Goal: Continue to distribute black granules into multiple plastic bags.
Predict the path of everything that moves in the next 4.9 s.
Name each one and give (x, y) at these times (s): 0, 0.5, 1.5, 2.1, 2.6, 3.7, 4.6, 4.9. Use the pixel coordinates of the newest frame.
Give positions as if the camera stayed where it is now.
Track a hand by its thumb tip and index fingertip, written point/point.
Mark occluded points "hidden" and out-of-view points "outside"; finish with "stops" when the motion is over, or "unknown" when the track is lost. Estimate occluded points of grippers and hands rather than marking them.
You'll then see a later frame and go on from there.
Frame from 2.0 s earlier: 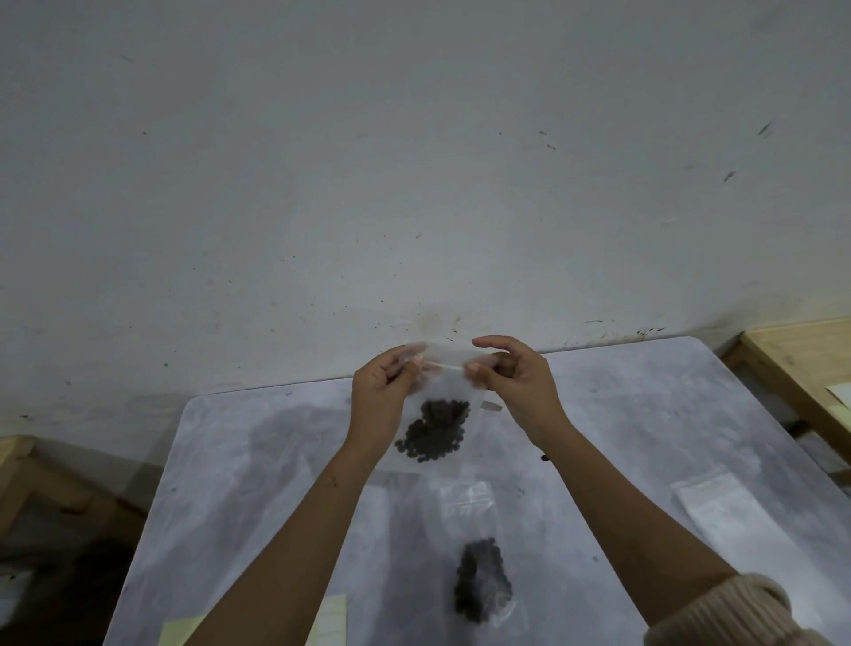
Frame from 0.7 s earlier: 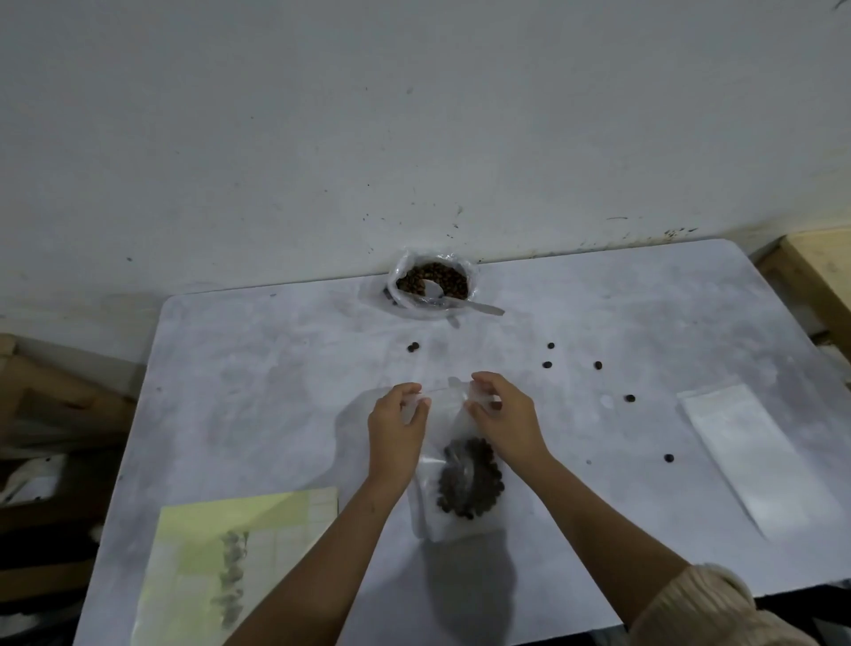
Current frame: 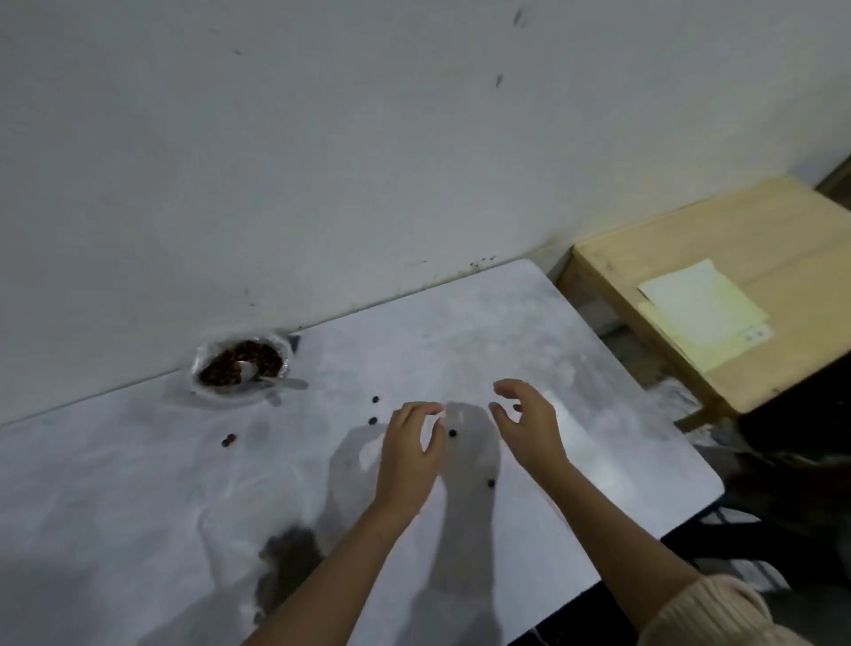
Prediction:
clear zip plastic bag: (578, 453) (533, 446) (396, 363) (103, 420) (113, 430) (187, 418) (186, 429) (184, 431)
left hand: (440, 418)/(447, 408) (544, 459)/(526, 411) (370, 338)/(369, 320) (84, 386)/(54, 374) (79, 386)/(82, 377) (145, 380)/(140, 362) (215, 445)/(111, 341) (210, 454)/(121, 344)
right hand: (492, 403)/(493, 385) (561, 432)/(566, 403) (405, 307)/(395, 299) (72, 356)/(85, 342) (102, 352)/(78, 351) (205, 377)/(177, 381) (182, 398)/(154, 418) (148, 414)/(162, 392)

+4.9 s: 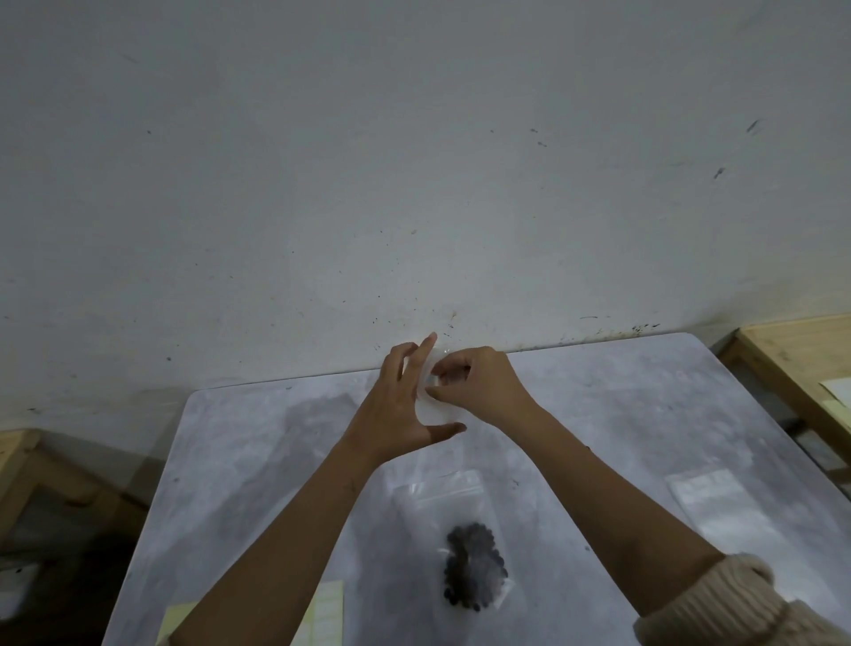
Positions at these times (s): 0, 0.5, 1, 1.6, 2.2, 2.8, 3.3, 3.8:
clear zip plastic bag: (436, 409) (437, 408) (416, 398) (391, 406) (405, 397) stops
metal spoon: (441, 388) (441, 388) (441, 388) (447, 378) (452, 383) (459, 382) (450, 368) (462, 373)
left hand: (468, 429)/(434, 330) (473, 422)/(444, 341) (441, 405)/(416, 340) (419, 410)/(386, 351) (433, 406)/(405, 352) stops
right hand: (426, 387)/(430, 374) (432, 400)/(438, 372) (445, 364)/(441, 362) (456, 371)/(455, 374) (474, 382)/(461, 385) (490, 371)/(475, 372) (481, 349)/(467, 354) (477, 379)/(471, 368)

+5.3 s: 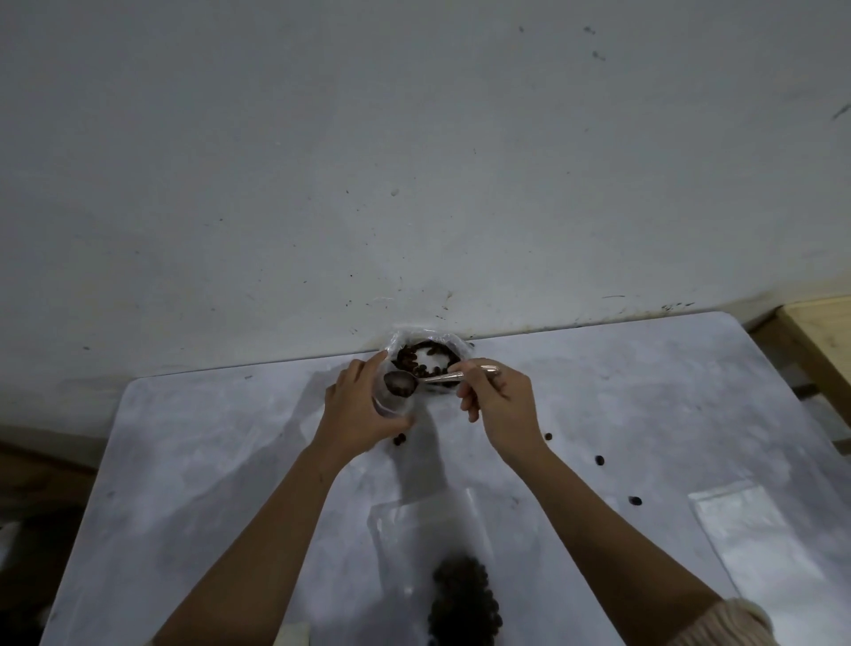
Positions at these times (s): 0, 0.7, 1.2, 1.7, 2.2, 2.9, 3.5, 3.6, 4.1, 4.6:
clear zip plastic bag: (388, 406) (387, 407) (387, 411) (388, 406) (380, 415) (350, 430) (400, 418) (403, 426) (417, 463) (441, 464)
metal spoon: (436, 378) (450, 389) (442, 384) (454, 369) (448, 379) stops
left hand: (414, 417)/(386, 350) (416, 416)/(391, 356) (414, 420)/(392, 359) (416, 419)/(391, 360) (413, 425)/(379, 362) (395, 418)/(350, 343) (420, 392)/(389, 322) (400, 380)/(390, 329) (402, 393)/(400, 374) (426, 408)/(422, 392)
right hand: (470, 365)/(452, 372) (484, 386)/(466, 385) (471, 387)/(456, 382) (503, 365)/(481, 366) (489, 369)/(470, 374) (476, 385)/(474, 369) (417, 378)/(410, 341) (430, 379)/(430, 342) (448, 395)/(453, 379) (449, 407)/(461, 385)

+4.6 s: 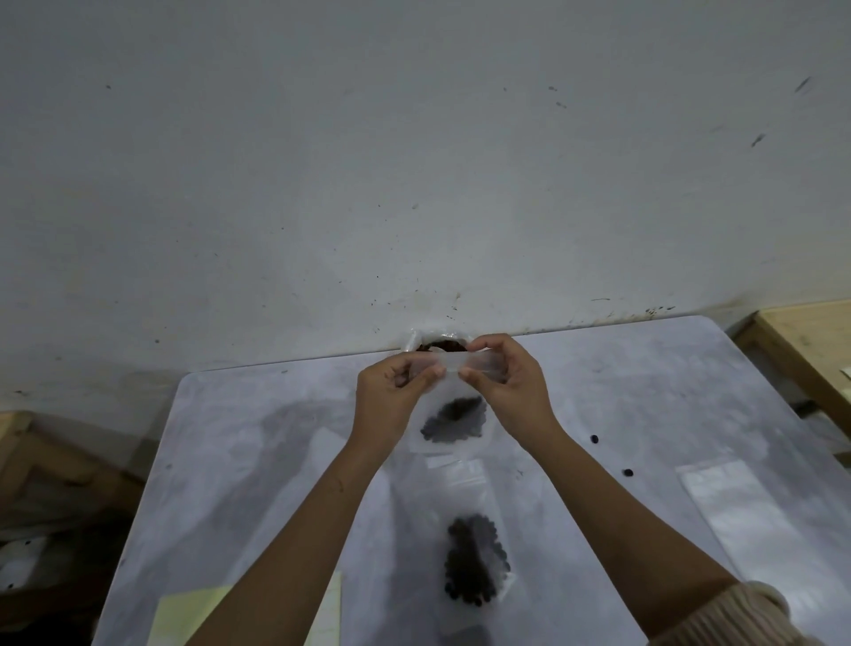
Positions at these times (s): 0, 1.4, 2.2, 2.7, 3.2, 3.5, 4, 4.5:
clear zip plastic bag: (453, 404) (444, 419) (462, 525) (457, 536) stops
clear zip plastic bag: (755, 535) (755, 535) (755, 535) (755, 535) (755, 535) (755, 535) (736, 524) (739, 497)
left hand: (441, 367)/(437, 355) (441, 372)/(438, 351) (430, 455)/(427, 448) (423, 482)/(403, 460) (644, 452)/(648, 439) (749, 543)/(720, 485) (756, 544)/(715, 482) (747, 483)/(706, 433)
right hand: (459, 369)/(469, 349) (447, 379)/(456, 340) (478, 457)/(488, 468) (458, 482)/(469, 454) (692, 451)/(689, 438) (768, 510)/(768, 486) (769, 505)/(767, 477) (759, 449)/(750, 437)

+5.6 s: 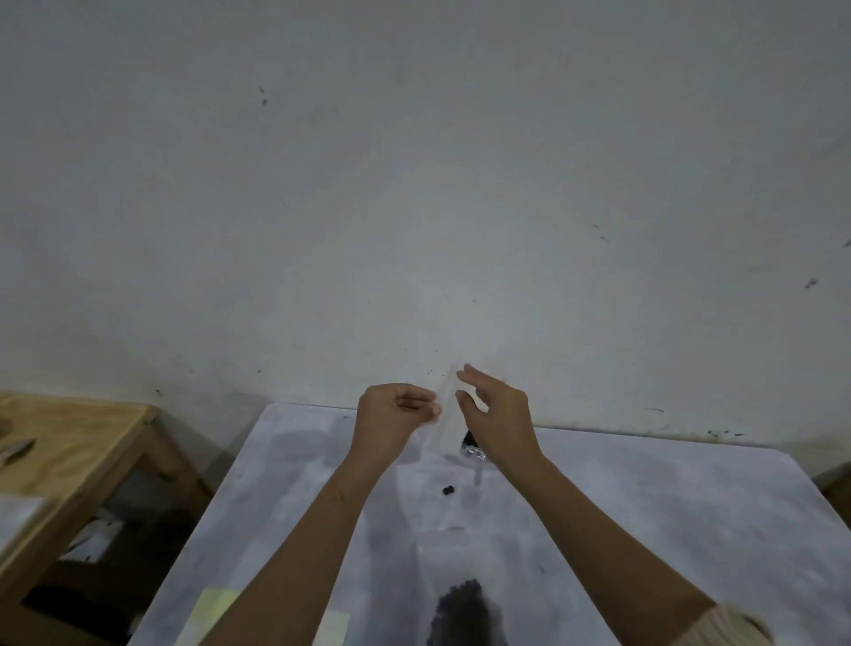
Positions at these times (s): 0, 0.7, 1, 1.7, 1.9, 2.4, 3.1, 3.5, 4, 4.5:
clear zip plastic bag: (448, 420) (447, 430) (459, 436) (477, 458) (482, 459) (487, 453) (476, 456) (467, 466) (455, 466) (445, 460)
metal spoon: (479, 466) (479, 466) (479, 466) (479, 466) (479, 466) (479, 466) (479, 466) (479, 466) (479, 466) (497, 456)
left hand: (438, 411)/(434, 398) (451, 399)/(451, 395) (458, 410)/(464, 414) (476, 428)/(477, 429) (481, 432)/(485, 431) (513, 500)/(493, 389) (503, 478)/(472, 394) (495, 489)/(468, 407) (477, 480)/(463, 409) (472, 459)/(454, 419)
right hand: (459, 392)/(457, 373) (469, 381)/(455, 386) (483, 398)/(473, 395) (489, 433)/(491, 430) (508, 440)/(493, 432) (506, 451)/(484, 446) (465, 453)/(475, 427) (458, 467)/(470, 442) (480, 445)/(481, 439) (493, 471)/(502, 461)

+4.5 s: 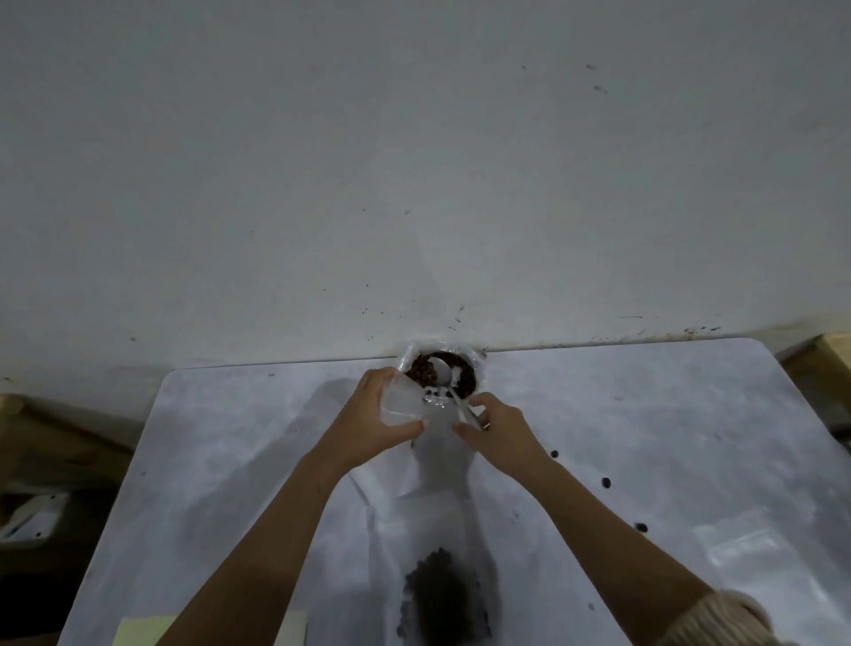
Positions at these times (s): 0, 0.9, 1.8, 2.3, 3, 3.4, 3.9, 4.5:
clear zip plastic bag: (395, 426) (390, 418) (403, 404) (401, 416) (406, 418) stops
metal spoon: (459, 398) (452, 370) (470, 371) (464, 388) (462, 388) (491, 375) (460, 394) (472, 389)
left hand: (428, 420)/(402, 370) (420, 415)/(400, 365) (429, 401)/(394, 350) (431, 421)/(398, 362) (433, 435)/(404, 361) (434, 430)/(403, 361) (437, 437)/(411, 369) (437, 437)/(402, 366)
right hand: (455, 423)/(465, 406) (484, 389)/(469, 384) (502, 398)/(491, 385) (498, 401)/(482, 399) (497, 377)/(478, 380) (515, 393)/(500, 379) (489, 406)/(476, 402) (527, 387)/(508, 384)

